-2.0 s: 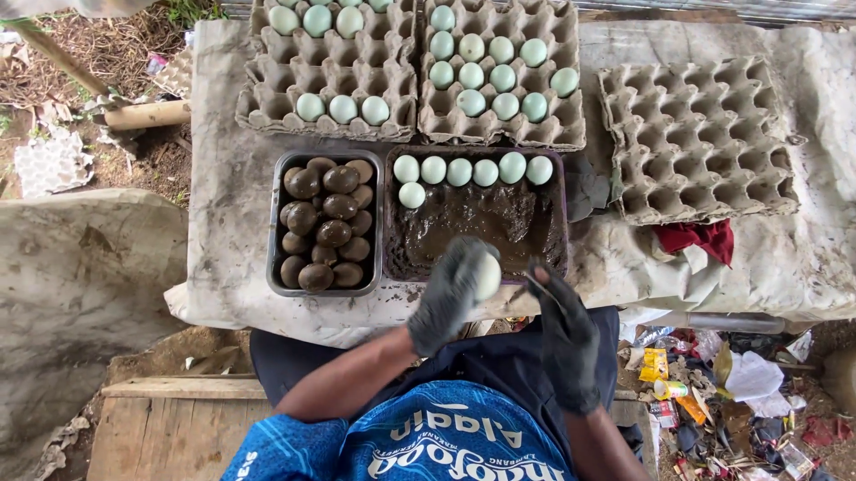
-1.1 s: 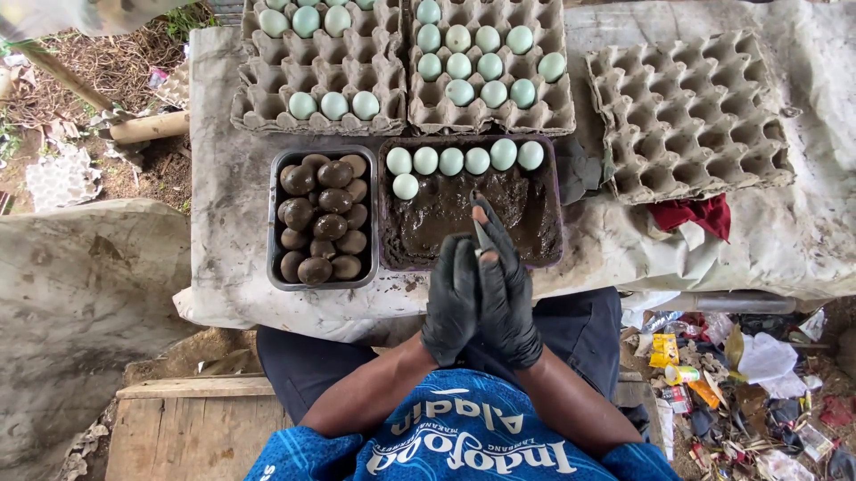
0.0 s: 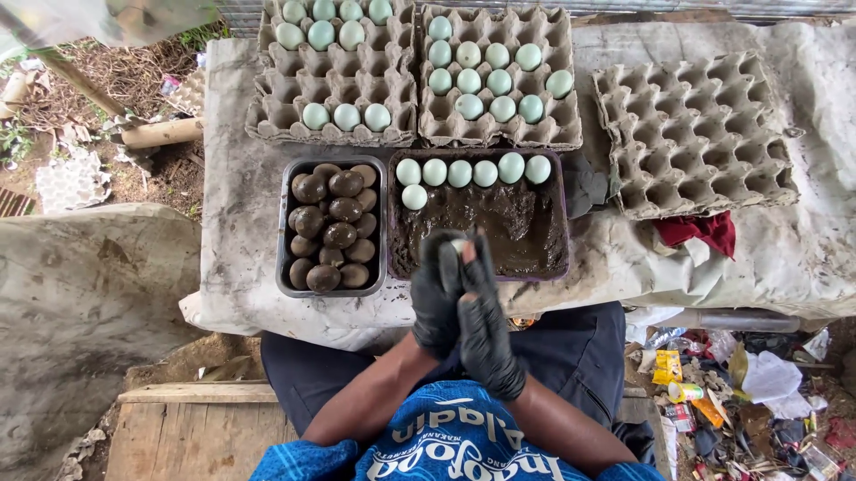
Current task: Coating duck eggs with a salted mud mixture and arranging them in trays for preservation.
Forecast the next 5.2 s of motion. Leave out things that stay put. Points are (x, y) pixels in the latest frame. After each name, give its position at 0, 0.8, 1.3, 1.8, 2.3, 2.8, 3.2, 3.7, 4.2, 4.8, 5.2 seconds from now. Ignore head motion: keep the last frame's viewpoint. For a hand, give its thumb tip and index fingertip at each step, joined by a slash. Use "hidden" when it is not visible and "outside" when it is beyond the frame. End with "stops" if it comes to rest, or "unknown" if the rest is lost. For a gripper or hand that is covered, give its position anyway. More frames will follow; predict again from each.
pale blue-green duck egg: (456, 253) (455, 256) (442, 255) (444, 265) (452, 265) (442, 249) (440, 248) (431, 243) (448, 261) (441, 258) (437, 257)
small dark gray sandpaper piece: (467, 263) (466, 252) (484, 245) (458, 282) (464, 251) (453, 257) (468, 258) (442, 259) (457, 242) (450, 256) (454, 240)
left hand: (449, 248)/(457, 240) (451, 252)/(458, 242) (424, 228)/(434, 223) (439, 254)/(446, 248) (433, 245)/(445, 237) (426, 246)/(429, 221) (427, 230)/(447, 218) (424, 231)/(424, 226) (447, 244)/(443, 240) (435, 248)/(432, 237) (420, 213)/(434, 223)
right hand: (467, 296)/(471, 246) (471, 287)/(470, 236) (496, 233)/(499, 220) (467, 284)/(455, 241) (475, 275)/(471, 237) (455, 297)/(453, 251) (479, 250)/(477, 235) (446, 288)/(444, 248) (470, 260)/(471, 214) (470, 265)/(451, 223) (460, 253)/(455, 203)

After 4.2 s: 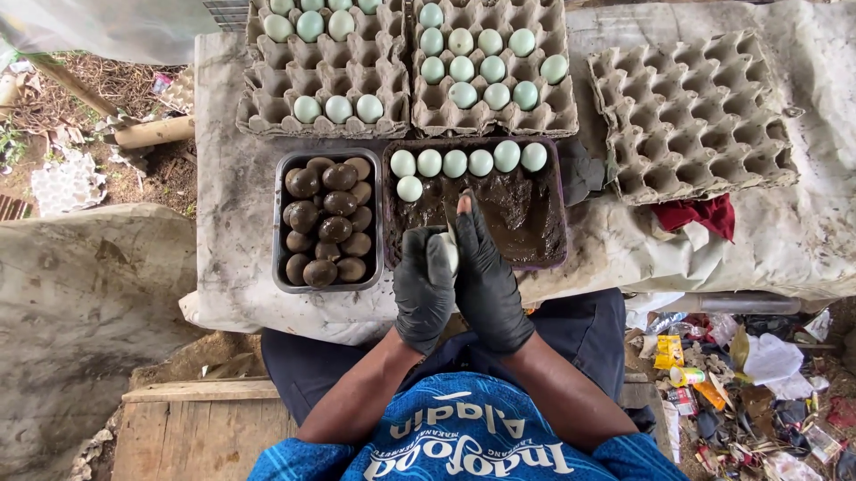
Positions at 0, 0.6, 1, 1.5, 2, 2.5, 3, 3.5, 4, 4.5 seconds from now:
pale blue-green duck egg: (444, 253) (437, 250) (433, 248) (434, 257) (415, 241) (426, 247) (423, 246) (416, 242) (438, 253) (428, 251)
small dark gray sandpaper piece: (452, 232) (446, 247) (449, 231) (443, 255) (424, 250) (434, 245) (444, 230) (423, 256) (449, 248) (450, 236)
left hand: (443, 235)/(438, 231) (431, 240)/(427, 228) (415, 204)/(429, 214) (422, 232)/(425, 233) (395, 217)/(407, 213) (419, 233)/(422, 230) (398, 204)/(417, 209) (397, 216)/(405, 208) (425, 230)/(434, 212) (405, 220)/(406, 212)
right hand: (466, 251)/(465, 203) (466, 256)/(445, 213) (456, 244)/(449, 193) (461, 260)/(441, 216) (451, 281)/(420, 241) (454, 278)/(440, 230) (456, 242)/(449, 199) (442, 281)/(422, 247) (449, 263)/(442, 228) (458, 233)/(450, 208)

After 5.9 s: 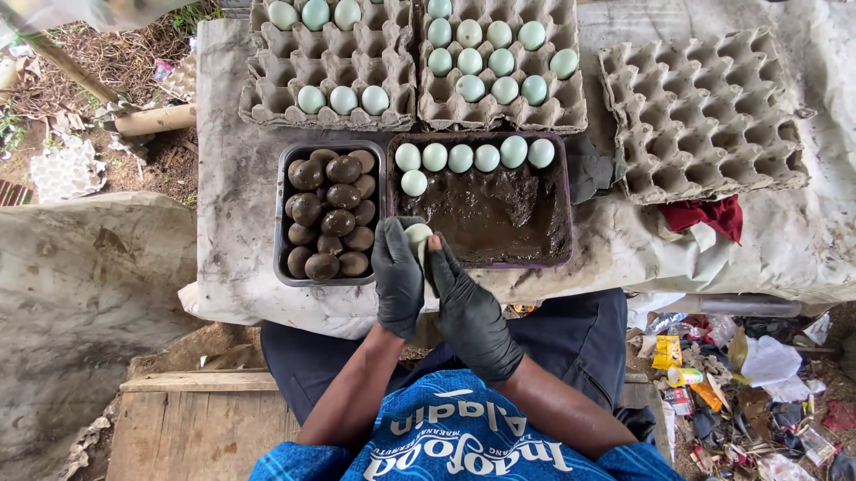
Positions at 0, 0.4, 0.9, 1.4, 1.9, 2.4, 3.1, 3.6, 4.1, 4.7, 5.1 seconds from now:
pale blue-green duck egg: (417, 242) (414, 234) (448, 249) (443, 245) (453, 259) (449, 249) (448, 243) (438, 242) (431, 234) (435, 239) (432, 243)
small dark gray sandpaper piece: (428, 262) (440, 264) (463, 241) (450, 249) (463, 229) (465, 230) (478, 225) (447, 245) (469, 248) (456, 246) (458, 253)
left hand: (399, 222)/(415, 218) (394, 218)/(397, 210) (462, 255)/(439, 227) (458, 255)/(436, 225) (469, 268)/(448, 235) (466, 267)/(436, 228) (462, 260)/(436, 219) (454, 253)/(433, 217) (442, 248)/(421, 209) (454, 257)/(426, 216) (456, 256)/(417, 220)
right hand: (446, 285)/(428, 240) (447, 282)/(432, 249) (463, 256)/(463, 223) (456, 269)/(452, 227) (470, 241)/(461, 209) (475, 252)/(472, 224) (493, 228)/(478, 196) (451, 257)/(446, 218) (477, 249)/(467, 225) (459, 269)/(449, 231) (452, 259)/(437, 245)

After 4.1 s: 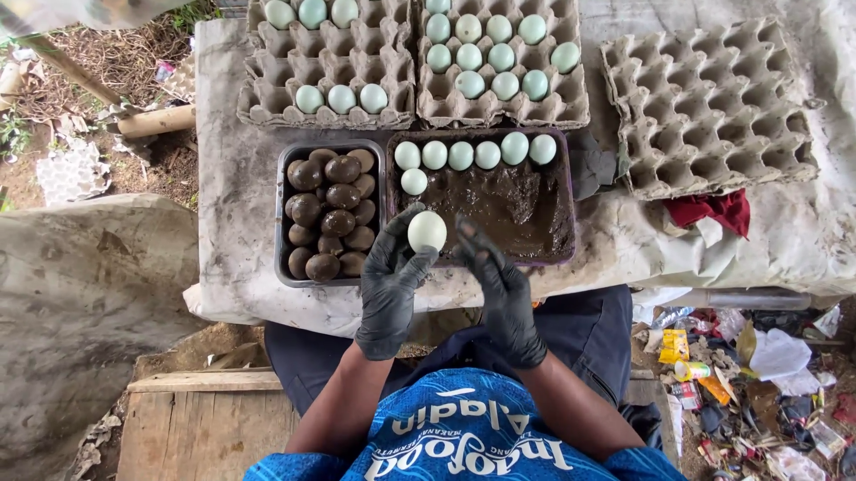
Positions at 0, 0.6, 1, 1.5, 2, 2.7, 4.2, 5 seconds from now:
pale blue-green duck egg: (427, 232) (431, 238) (428, 242) (449, 259) (433, 248) (427, 239) (443, 252) (432, 241)
small dark gray sandpaper piece: (465, 246) (452, 244) (455, 251) (464, 231) (461, 240) (432, 262) (460, 239) (444, 254)
left hand: (438, 246)/(416, 207) (450, 255)/(421, 214) (452, 254)/(412, 218) (473, 268)/(442, 234) (459, 261)/(415, 226) (437, 257)/(417, 222) (461, 269)/(439, 225) (443, 252)/(429, 229)
right hand: (473, 247)/(463, 223) (455, 267)/(444, 229) (448, 257)/(433, 244) (457, 242)/(454, 211) (462, 242)/(444, 222) (431, 284)/(423, 243) (468, 234)/(462, 208) (447, 276)/(443, 238)

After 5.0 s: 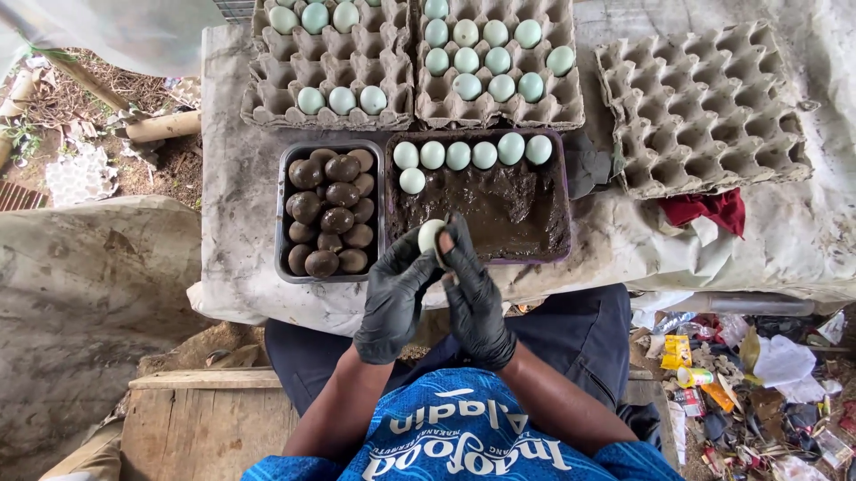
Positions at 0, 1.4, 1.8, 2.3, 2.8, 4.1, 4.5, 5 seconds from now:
pale blue-green duck egg: (432, 238) (425, 242) (436, 251) (431, 248) (426, 244) (411, 255) (404, 240) (383, 239)
small dark gray sandpaper piece: (443, 249) (443, 239) (448, 234) (447, 237) (439, 241) (439, 240) (405, 235) (426, 246)
left hand: (442, 248)/(430, 226) (446, 260)/(412, 220) (458, 269)/(431, 224) (459, 262)/(422, 223) (441, 255)/(425, 224) (404, 256)/(403, 222) (383, 218)/(400, 210) (359, 221)/(366, 212)
right hand: (446, 271)/(442, 233) (448, 251)/(439, 219) (447, 269)/(434, 234) (448, 244)/(444, 216) (438, 254)/(432, 220) (451, 251)/(441, 225) (407, 279)/(399, 245) (426, 269)/(409, 239)

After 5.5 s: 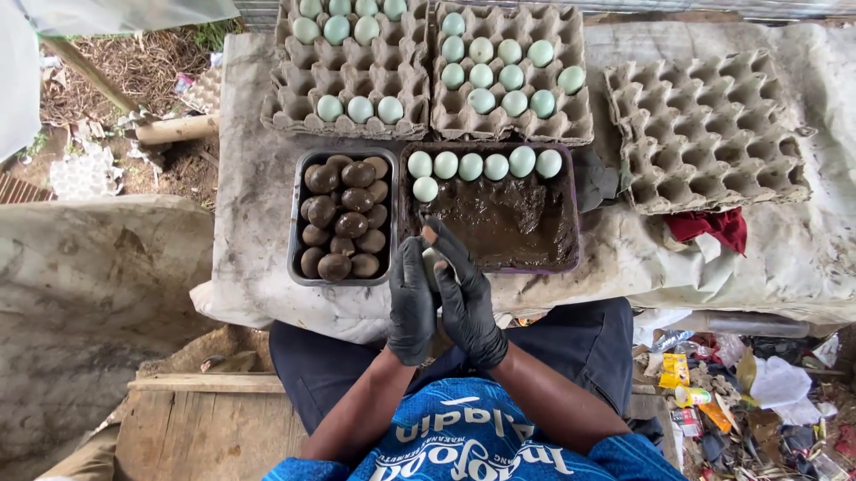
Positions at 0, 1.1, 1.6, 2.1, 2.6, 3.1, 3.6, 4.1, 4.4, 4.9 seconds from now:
pale blue-green duck egg: (433, 266) (404, 285) (417, 312) (419, 329) (416, 319) (466, 302) (435, 271) (442, 285) (413, 271) (437, 285)
small dark gray sandpaper piece: (440, 257) (474, 269) hidden hidden hidden (489, 277) (444, 295) (446, 263) (437, 281) (441, 281)
left hand: (407, 239)/(415, 232) (380, 267)/(388, 255) (406, 287)/(407, 284) (409, 301)/(428, 316) (407, 297)/(429, 308) (456, 274)/(456, 271) (425, 264)/(438, 262) (441, 287)/(450, 280) (392, 254)/(414, 250) (428, 274)/(449, 277)
right hand: (438, 258)/(425, 224) (490, 285)/(472, 262) (675, 328)/(668, 322) (636, 331)/(640, 330) (654, 340)/(653, 356) (518, 286)/(517, 261) (443, 316)/(442, 274) (454, 277)/(425, 252) (442, 307)/(427, 276) (447, 294)/(434, 257)

